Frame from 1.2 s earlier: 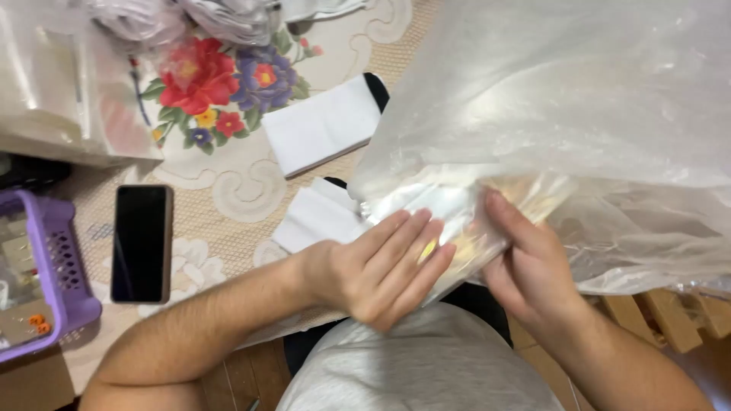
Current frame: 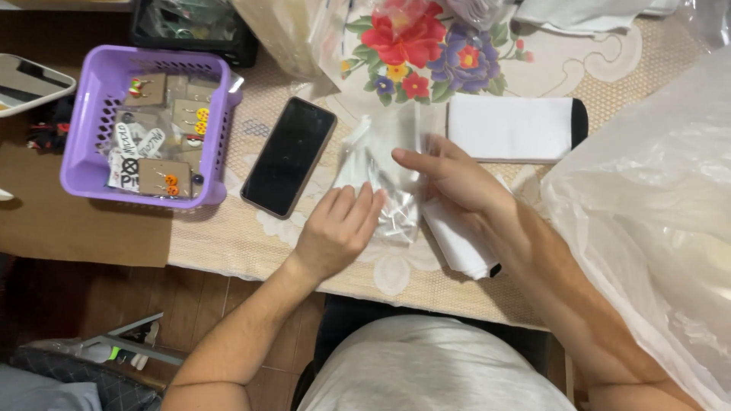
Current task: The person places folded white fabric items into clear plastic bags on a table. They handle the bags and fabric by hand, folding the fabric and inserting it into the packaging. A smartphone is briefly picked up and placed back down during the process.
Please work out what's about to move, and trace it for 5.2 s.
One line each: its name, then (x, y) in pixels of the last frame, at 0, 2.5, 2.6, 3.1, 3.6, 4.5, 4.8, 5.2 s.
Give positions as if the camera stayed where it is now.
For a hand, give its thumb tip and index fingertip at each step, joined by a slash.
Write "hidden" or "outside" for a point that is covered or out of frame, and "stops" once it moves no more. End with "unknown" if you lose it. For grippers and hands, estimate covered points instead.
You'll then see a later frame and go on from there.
stack of clear plastic bags: (383, 177) (404, 188) (404, 188) (408, 164) (399, 140) (462, 146) stops
single clear plastic bag: hidden hidden hidden hidden (409, 119) (428, 61) (475, 108) (502, 138)
right hand: (390, 148)/(421, 138) (667, 223)/(689, 187) (678, 221)/(688, 192) (450, 153)/(443, 128) (429, 83)/(437, 80) (535, 57)/(531, 47) (590, 40)/(586, 45) (598, 87)/(611, 64)

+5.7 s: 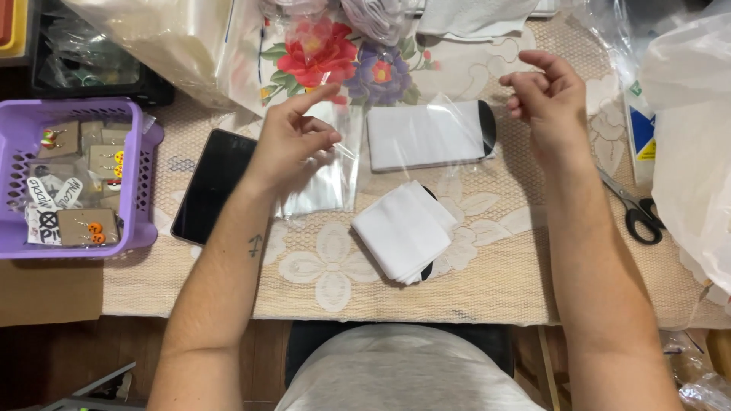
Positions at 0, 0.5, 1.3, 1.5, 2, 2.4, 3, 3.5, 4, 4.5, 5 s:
single clear plastic bag: (411, 131) (377, 128) (381, 67) (402, 73) (383, 73) (370, 79) (451, 138) (383, 74) (375, 60) (330, 46) (400, 63)
white socks with black trim: (431, 135) (431, 135) (431, 135) (431, 135) (431, 135) (431, 135) (431, 135) (431, 135) (431, 135) (432, 136) (480, 127)
left hand: (341, 137)/(336, 85) (297, 129)/(308, 84) (317, 32)/outside (335, 51)/outside (318, 17)/outside (305, 16)/outside (438, 89)/(445, 87) (356, 28)/(356, 29) (334, 26)/(337, 45) (253, 43)/(298, 17) (358, 38)/(355, 42)
right hand: (513, 82)/(517, 63) (456, 141)/(478, 123) (464, 90)/(472, 87) (477, 104)/(483, 81) (463, 115)/(460, 84) (458, 115)/(460, 100) (441, 99)/(451, 100) (438, 64)/(429, 54) (448, 67)/(432, 54) (421, 148)/(430, 113) (491, 157)/(502, 128)

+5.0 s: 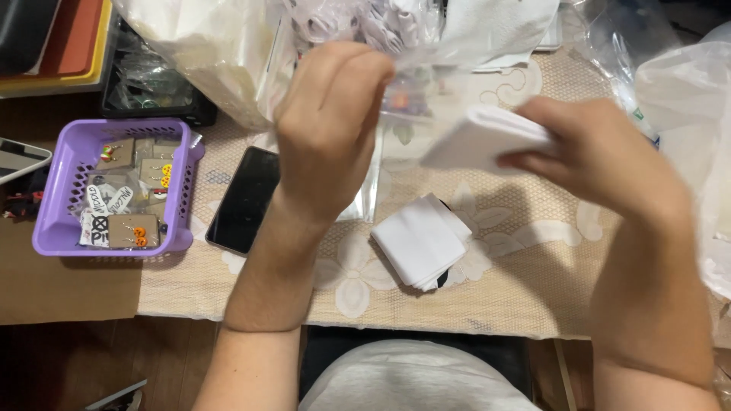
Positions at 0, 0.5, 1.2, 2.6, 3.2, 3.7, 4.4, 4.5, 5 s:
single clear plastic bag: (423, 80) (472, 155) (483, 147) (471, 105) (461, 122) (476, 117) (482, 147) (483, 138) (467, 143)
white socks with black trim: (491, 139) (500, 227) (489, 231) (517, 172) (477, 219) (502, 152) (510, 180) (513, 165) (490, 156)
left hand: (388, 61)/(386, 64) (467, 163)/(469, 177) (463, 144)/(451, 159) (438, 166)/(518, 137) (417, 190)/(527, 159) (425, 200)/(537, 178) (440, 189)/(521, 150) (441, 192)/(529, 145) (487, 209)/(562, 187)
right hand: (503, 168)/(512, 142) (490, 219)/(484, 212) (481, 235)/(489, 223) (547, 153)/(503, 132) (476, 213)/(461, 206) (533, 136)/(473, 119) (540, 169)/(499, 140) (552, 183)/(516, 143) (516, 166)/(482, 138)

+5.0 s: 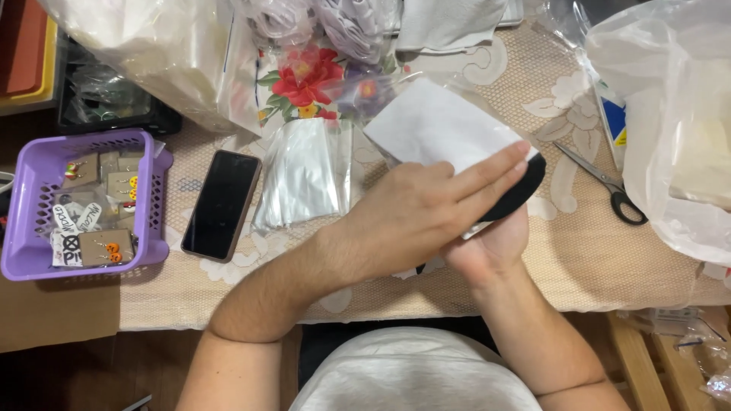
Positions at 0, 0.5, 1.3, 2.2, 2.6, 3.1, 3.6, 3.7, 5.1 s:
single clear plastic bag: (434, 131) (460, 126) (372, 103) (336, 99) (346, 105) (373, 83) (382, 67) (390, 62) (344, 75)
white socks with black trim: (451, 143) (457, 120) (364, 108) (336, 99) (344, 108) (371, 92) (383, 86) (390, 79) (346, 95)
left hand: (458, 196)/(529, 168) (482, 283)/(567, 278) (323, 131)/(322, 113) (321, 153)/(317, 114) (338, 154)/(327, 113) (344, 158)/(359, 125) outside outside outside
right hand: (486, 150)/(451, 125) (467, 134)/(444, 131) (393, 26)/(371, 54) unknown

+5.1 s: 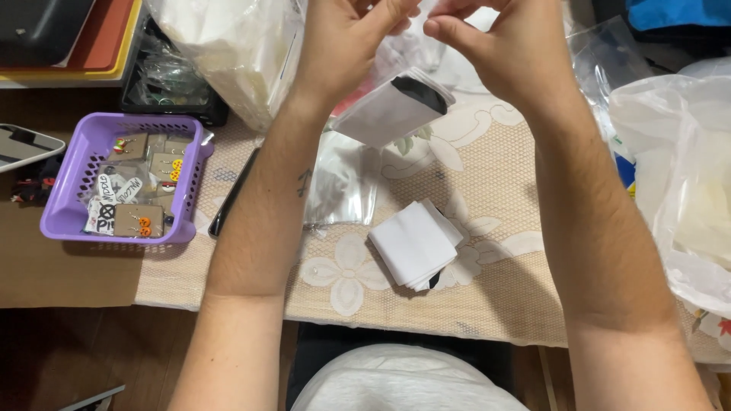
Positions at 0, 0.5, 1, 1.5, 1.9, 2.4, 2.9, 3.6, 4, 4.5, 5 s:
single clear plastic bag: (396, 91) (407, 105) (388, 108) (395, 123) (397, 124) (480, 119) (498, 116) stops
white socks with black trim: (394, 108) (406, 127) (383, 130) (393, 134) (395, 135) (470, 121) (489, 117) stops
white socks with black trim: (413, 243) (413, 243) (413, 243) (413, 243) (413, 243) (413, 243) (416, 242) (426, 236) (457, 211) (451, 171) (427, 167)
left hand: outside/(411, 6) (402, 37)/(396, 22) (412, 32)/(406, 15) (407, 48)/(417, 48) (403, 26)/(417, 13) (383, 130)/(378, 95) (392, 274)/(402, 221) (427, 290)/(404, 201) (450, 259)/(436, 161) (469, 207)/(433, 141) (414, 155)/(417, 147)

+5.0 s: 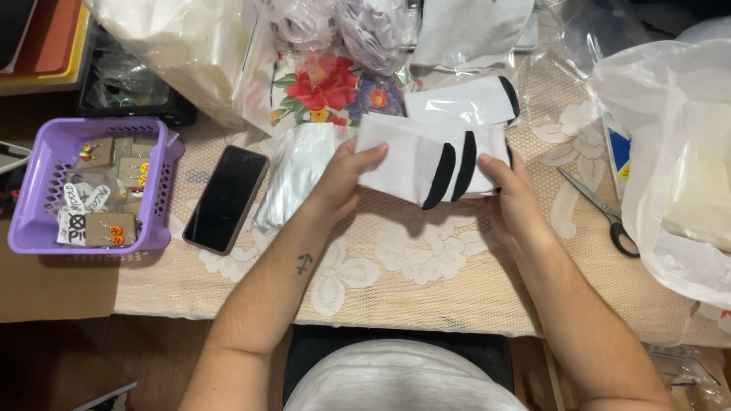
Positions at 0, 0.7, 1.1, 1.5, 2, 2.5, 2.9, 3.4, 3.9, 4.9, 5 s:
white socks with black trim: (403, 160) (366, 214) (410, 180) (411, 187) (397, 134) (403, 135) (406, 135) (406, 161) (422, 189) (445, 206) (441, 200)
white socks with black trim: (477, 163) (458, 209) (430, 213) stops
left hand: (389, 147)/(394, 138) (365, 149)/(367, 126) (390, 163)/(365, 129) (366, 166)/(403, 165) (287, 111)/(299, 126) (257, 104)/(272, 96) (312, 126)/(310, 119) (434, 189)/(437, 160) (390, 184)/(398, 158) (393, 256)/(412, 251) (391, 256)/(403, 256)
right hand: (478, 159)/(485, 142) (407, 217)/(384, 168) (432, 184)/(436, 157) (417, 210)/(432, 168) (517, 127)/(513, 128) (553, 106)/(555, 115) (509, 119)/(500, 116) (434, 176)/(444, 148) (465, 163)/(471, 134) (469, 146)/(464, 118) (464, 134)/(460, 106)

